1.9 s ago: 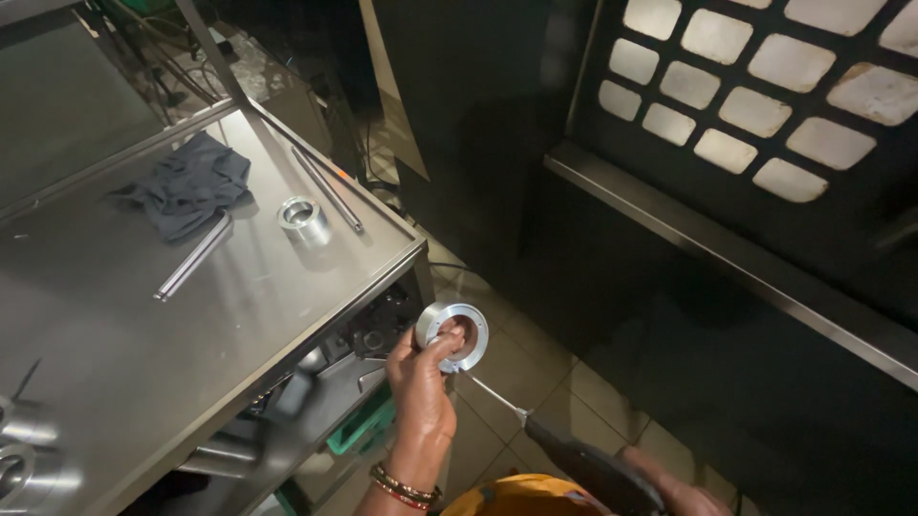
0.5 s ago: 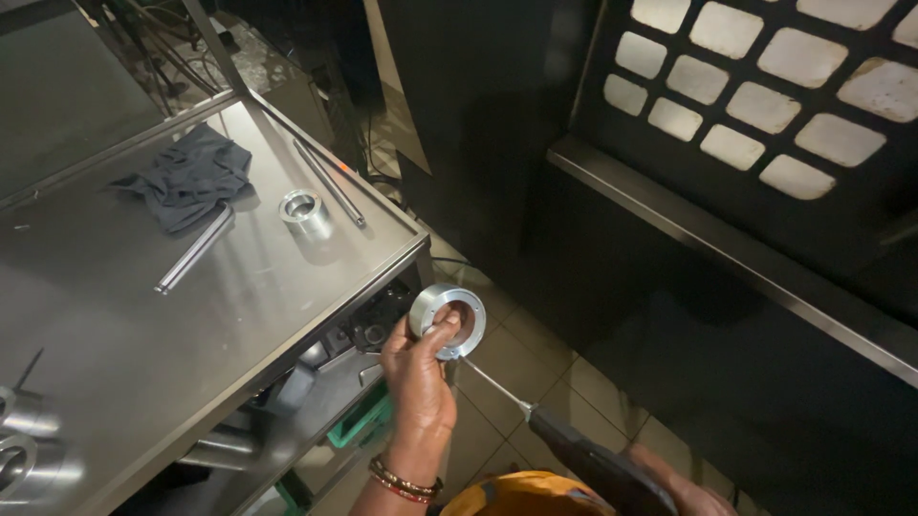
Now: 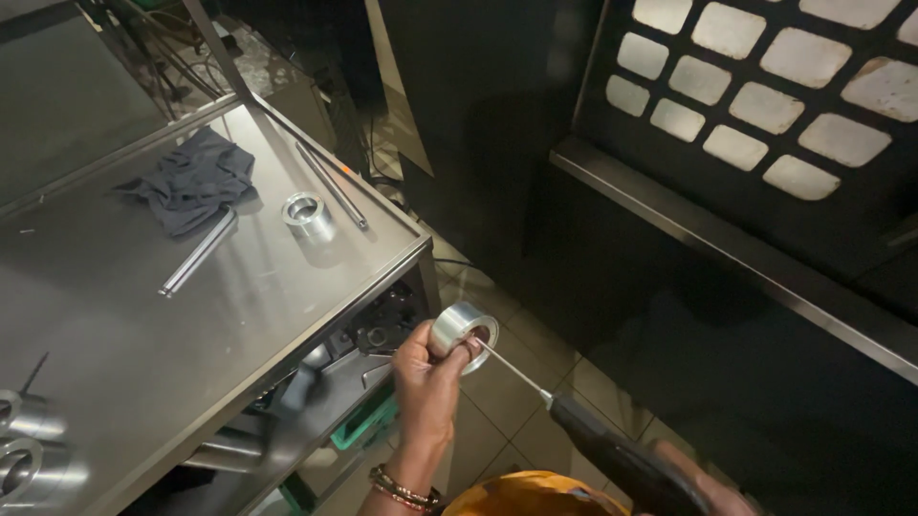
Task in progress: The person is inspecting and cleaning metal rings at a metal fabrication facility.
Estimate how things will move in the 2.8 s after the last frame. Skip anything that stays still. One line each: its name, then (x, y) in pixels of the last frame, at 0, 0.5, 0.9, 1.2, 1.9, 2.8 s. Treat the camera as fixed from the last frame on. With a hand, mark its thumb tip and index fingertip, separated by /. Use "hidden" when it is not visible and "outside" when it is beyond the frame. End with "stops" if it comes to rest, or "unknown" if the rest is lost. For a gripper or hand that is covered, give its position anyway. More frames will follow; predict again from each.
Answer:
black air gun with thin nozzle: hidden (610, 449) (616, 450) (616, 447) (594, 465) (612, 462)
left hand: (475, 339)/(469, 335) (483, 341)/(477, 337) (456, 336)/(447, 323) (456, 339)/(446, 324) (455, 333)/(447, 319) (486, 348)/(476, 347)

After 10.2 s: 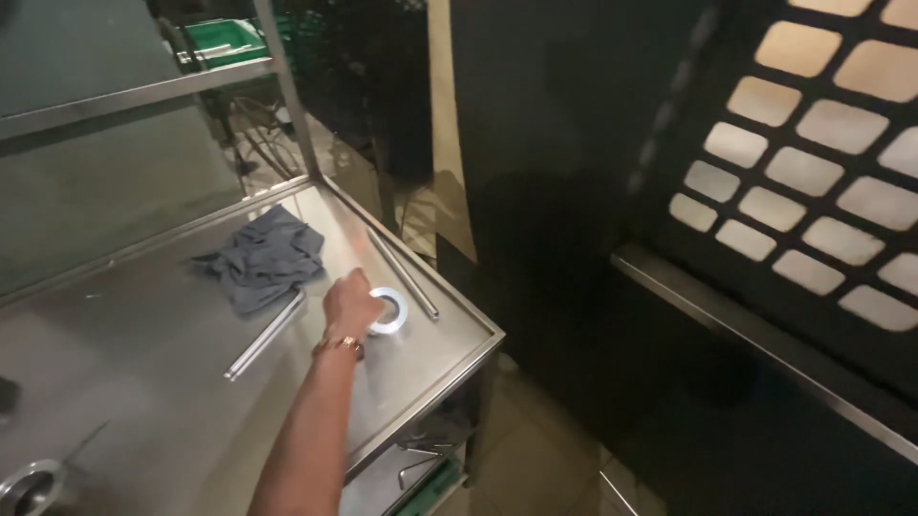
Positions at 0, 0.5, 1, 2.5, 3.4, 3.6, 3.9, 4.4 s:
machined metal ring: (383, 310) (467, 402) (559, 488) (543, 502) (534, 498) (531, 496) (524, 499) (537, 506)
left hand: (371, 300)/(365, 289) (463, 402)/(459, 393) (564, 495)/(562, 474) (554, 502)/(549, 486) (542, 497)/(539, 485) (538, 495)/(534, 483) (531, 496)/(529, 483) (546, 511)/(544, 493)

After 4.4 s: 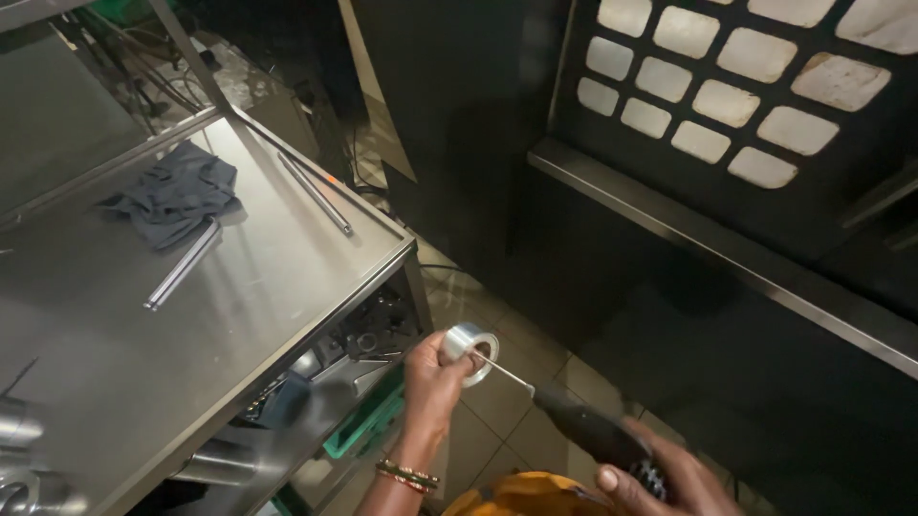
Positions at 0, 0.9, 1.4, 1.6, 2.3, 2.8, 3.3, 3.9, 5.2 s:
machined metal ring: (470, 353) (460, 351) (468, 350) (460, 349) (461, 350) (449, 337) (465, 342) (452, 334) (450, 336)
black air gun with thin nozzle: (588, 427) (601, 437) (588, 440) (601, 433) (593, 428) (581, 447) (601, 439) (599, 444) (591, 456)
left hand: (479, 355)/(477, 341) (464, 349)/(463, 337) (474, 351)/(470, 339) (465, 348)/(462, 336) (467, 352)/(465, 339) (451, 337)/(445, 320) (475, 346)/(468, 337) (460, 335)/(456, 326) (453, 335)/(450, 323)
right hand: (609, 460)/(618, 440) (618, 464)/(628, 443) (613, 470)/(614, 437) (627, 458)/(622, 437) (609, 457)/(627, 431) (604, 476)/(623, 441) (625, 479)/(638, 442) (661, 467)/(651, 441) (662, 465)/(644, 448)

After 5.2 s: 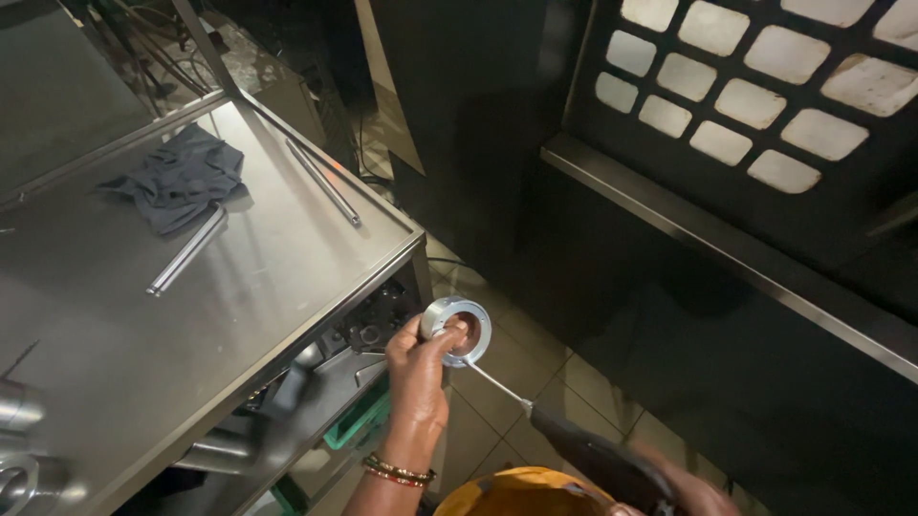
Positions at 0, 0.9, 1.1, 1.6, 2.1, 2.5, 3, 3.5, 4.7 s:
machined metal ring: (456, 331) (455, 331) (456, 329) (471, 338) (476, 337) (451, 334) (461, 334) (455, 330) (445, 325)
black air gun with thin nozzle: (592, 453) (590, 455) (591, 455) (606, 448) (606, 448) (613, 447) (617, 440) (613, 444) (604, 452)
left hand: (459, 330)/(456, 318) (458, 330)/(451, 315) (458, 330)/(450, 312) (483, 337)/(476, 333) (490, 337)/(482, 329) (456, 334)/(454, 322) (463, 335)/(460, 319) (460, 331)/(457, 316) (452, 327)/(446, 312)
right hand: (663, 463)/(645, 446) (627, 488)/(642, 447) (625, 487)/(642, 449) (670, 470)/(660, 442) (669, 478)/(661, 442) (664, 483)/(662, 443) (647, 475)/(660, 438) (642, 473)/(646, 452) (666, 472)/(644, 457)

